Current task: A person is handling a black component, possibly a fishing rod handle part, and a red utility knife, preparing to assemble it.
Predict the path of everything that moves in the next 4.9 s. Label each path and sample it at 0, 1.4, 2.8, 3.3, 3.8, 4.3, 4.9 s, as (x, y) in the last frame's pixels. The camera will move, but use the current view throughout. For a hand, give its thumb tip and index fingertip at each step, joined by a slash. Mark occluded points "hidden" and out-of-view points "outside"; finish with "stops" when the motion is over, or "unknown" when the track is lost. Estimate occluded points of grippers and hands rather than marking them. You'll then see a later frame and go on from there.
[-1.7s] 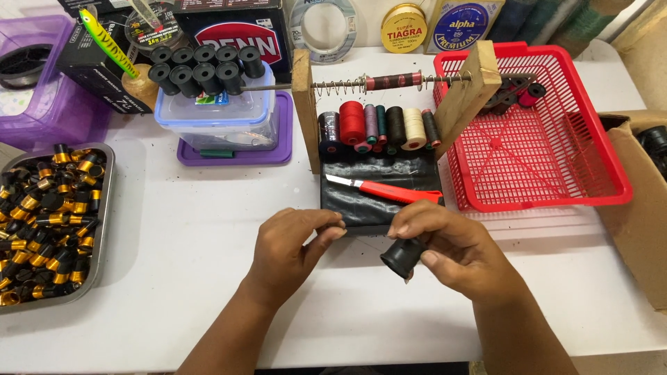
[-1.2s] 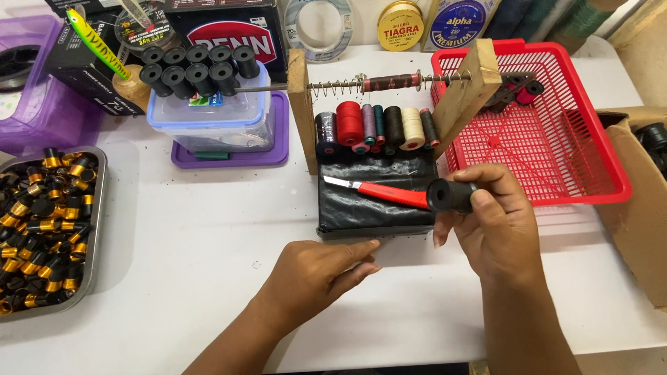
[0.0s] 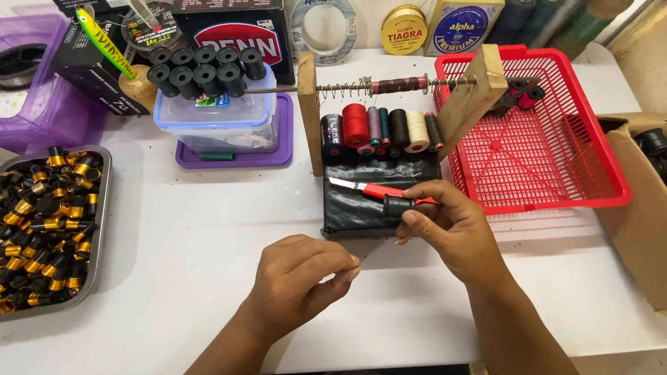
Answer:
black rubber rod butt cap: (400, 207) (387, 259) (420, 192) (390, 233) (392, 247) (399, 251) (431, 230)
left hand: (353, 261)/(349, 265) (325, 219)/(328, 216) (371, 274)/(371, 276) (329, 236)/(332, 235) (328, 230)/(331, 226) (334, 227)/(335, 222) (360, 249)/(360, 242)
right hand: (407, 216)/(406, 198) (400, 266)/(388, 245) (425, 202)/(430, 185) (396, 240)/(389, 218) (401, 247)/(389, 228) (411, 248)/(394, 232) (459, 224)/(438, 211)

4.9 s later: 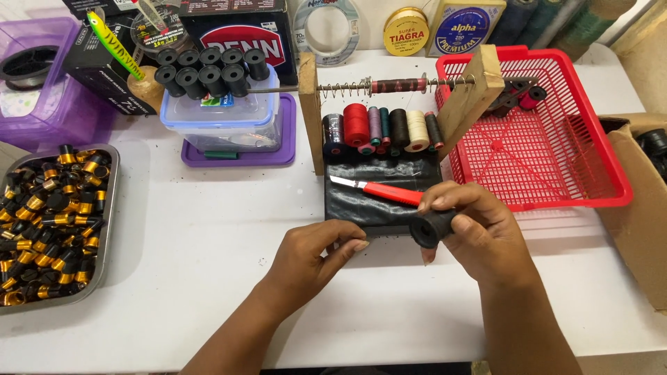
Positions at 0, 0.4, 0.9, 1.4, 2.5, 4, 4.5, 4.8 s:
black rubber rod butt cap: (431, 227) (440, 186) (406, 199) (399, 226) (427, 247) (388, 230) (384, 240) (383, 242)
left hand: (362, 245)/(362, 238) (379, 270)/(385, 255) (358, 262)/(358, 263) (330, 228)/(331, 229) (343, 224)/(348, 219) (325, 235)/(326, 233) (319, 222)/(323, 220) (319, 211)/(323, 209)
right hand: (459, 221)/(438, 208) (451, 198)/(449, 174) (410, 214)/(415, 191) (405, 231)/(396, 212) (448, 240)/(425, 221) (396, 236)/(387, 214) (396, 243)/(382, 218) (398, 246)/(383, 222)

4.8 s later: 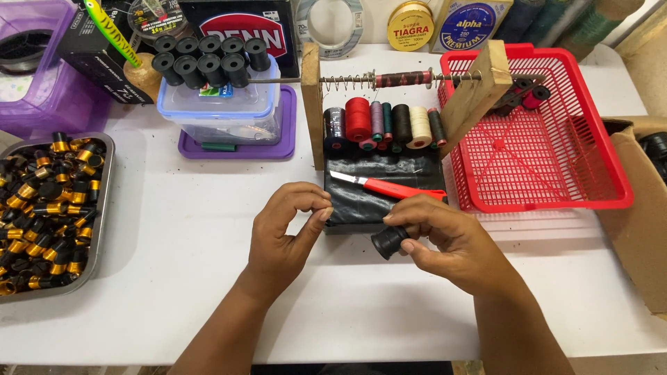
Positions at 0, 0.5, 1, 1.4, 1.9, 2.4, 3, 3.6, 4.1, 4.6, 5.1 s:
black rubber rod butt cap: (390, 241) (397, 249) (446, 203) (431, 193) (382, 231) (379, 244) (404, 265) (465, 191) (434, 192) (391, 227) (388, 243)
left hand: (326, 208)/(330, 206) (335, 209)/(337, 210) (370, 255)/(375, 226) (378, 267)/(377, 270) (348, 244)/(348, 243) (338, 229)/(339, 226) (344, 232)/(343, 226) (383, 288)/(388, 273) (373, 278)/(370, 281) (341, 251)/(340, 254) (328, 224)/(329, 226)
right hand: (405, 245)/(390, 220) (414, 260)/(403, 244) (471, 211)/(467, 192) (449, 197)/(445, 182) (394, 242)/(387, 219) (392, 254)/(380, 230) (425, 270)/(412, 256) (489, 194)/(485, 182) (447, 196)/(449, 184) (401, 235)/(395, 214) (398, 248)/(387, 229)

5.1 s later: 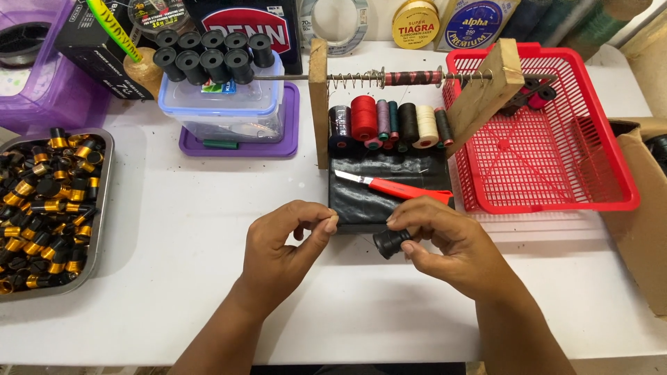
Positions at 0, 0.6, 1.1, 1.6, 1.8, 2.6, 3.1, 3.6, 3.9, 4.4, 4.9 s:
black rubber rod butt cap: (392, 242) (397, 249) (435, 263) (462, 205) (450, 196) (388, 235) (387, 245) (393, 249) (398, 250) (429, 255) (446, 200)
left hand: (332, 223)/(333, 224) (336, 217)/(338, 215) (356, 239)/(356, 237) (378, 268)/(382, 250) (382, 273)/(384, 267) (343, 245)/(346, 247) (336, 226)/(337, 225) (336, 220)/(337, 218) (340, 222)/(340, 220) (362, 246)/(364, 223) (387, 295)/(401, 266)
right hand: (402, 247)/(391, 228) (413, 258)/(402, 244) (458, 264)/(445, 257) (485, 214)/(480, 190) (464, 211)/(464, 182) (395, 241)/(386, 216) (398, 249)/(382, 225) (404, 253)/(387, 231) (413, 255)/(391, 235) (453, 252)/(433, 235) (468, 201)/(461, 186)

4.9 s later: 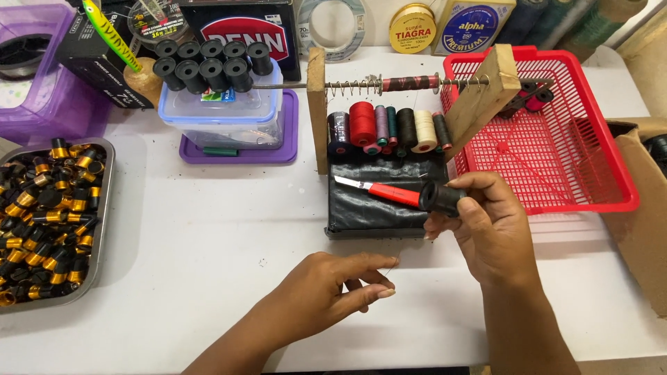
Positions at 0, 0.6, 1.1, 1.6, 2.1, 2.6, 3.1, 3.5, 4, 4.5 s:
black rubber rod butt cap: (442, 199) (421, 203) (382, 233) (378, 253) (410, 261) (443, 199) (406, 205) (381, 225) (372, 242) (374, 249)
left hand: (384, 294)/(398, 265) (376, 288)/(376, 290) (334, 240)/(335, 244) (333, 220)/(335, 219) (350, 233)/(351, 233) (377, 281)/(384, 262) (370, 274)/(371, 278) (343, 245)/(342, 250) (338, 229)/(341, 229) (338, 220)/(341, 220)
right hand: (463, 200)/(456, 185) (434, 207)/(433, 192) (395, 245)/(387, 221) (391, 262)/(378, 235) (428, 270)/(415, 243) (464, 207)/(455, 188) (417, 215)/(417, 195) (391, 236)/(386, 215) (384, 253)/(374, 231) (386, 261)/(376, 234)

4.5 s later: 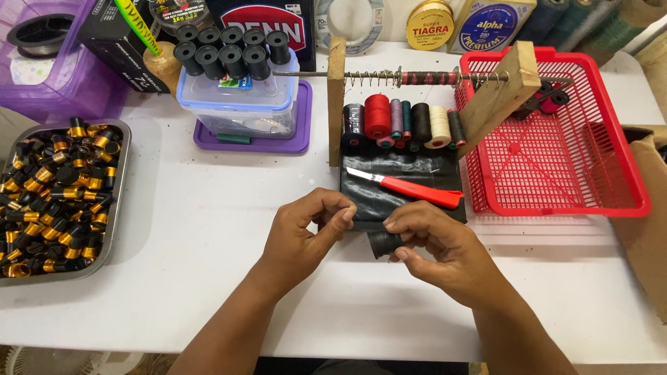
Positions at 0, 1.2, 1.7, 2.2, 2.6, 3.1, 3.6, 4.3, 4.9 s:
black rubber rod butt cap: (386, 243) (460, 202) (429, 203) (389, 232) (384, 244) (385, 248) (388, 248) (414, 259) (454, 196)
left hand: (352, 212)/(355, 213) (387, 272)/(395, 259) (385, 275)/(383, 278) (350, 233)/(350, 239) (348, 216)/(350, 215) (348, 216)/(350, 215) (351, 216)/(351, 214) (358, 228)/(359, 226) (383, 279)/(391, 254)
right hand: (398, 255)/(389, 228) (480, 209)/(475, 191) (441, 212)/(443, 194) (400, 246)/(394, 221) (394, 256)/(386, 228) (397, 262)/(388, 241) (399, 265)/(389, 241) (429, 275)/(425, 249) (471, 205)/(471, 186)

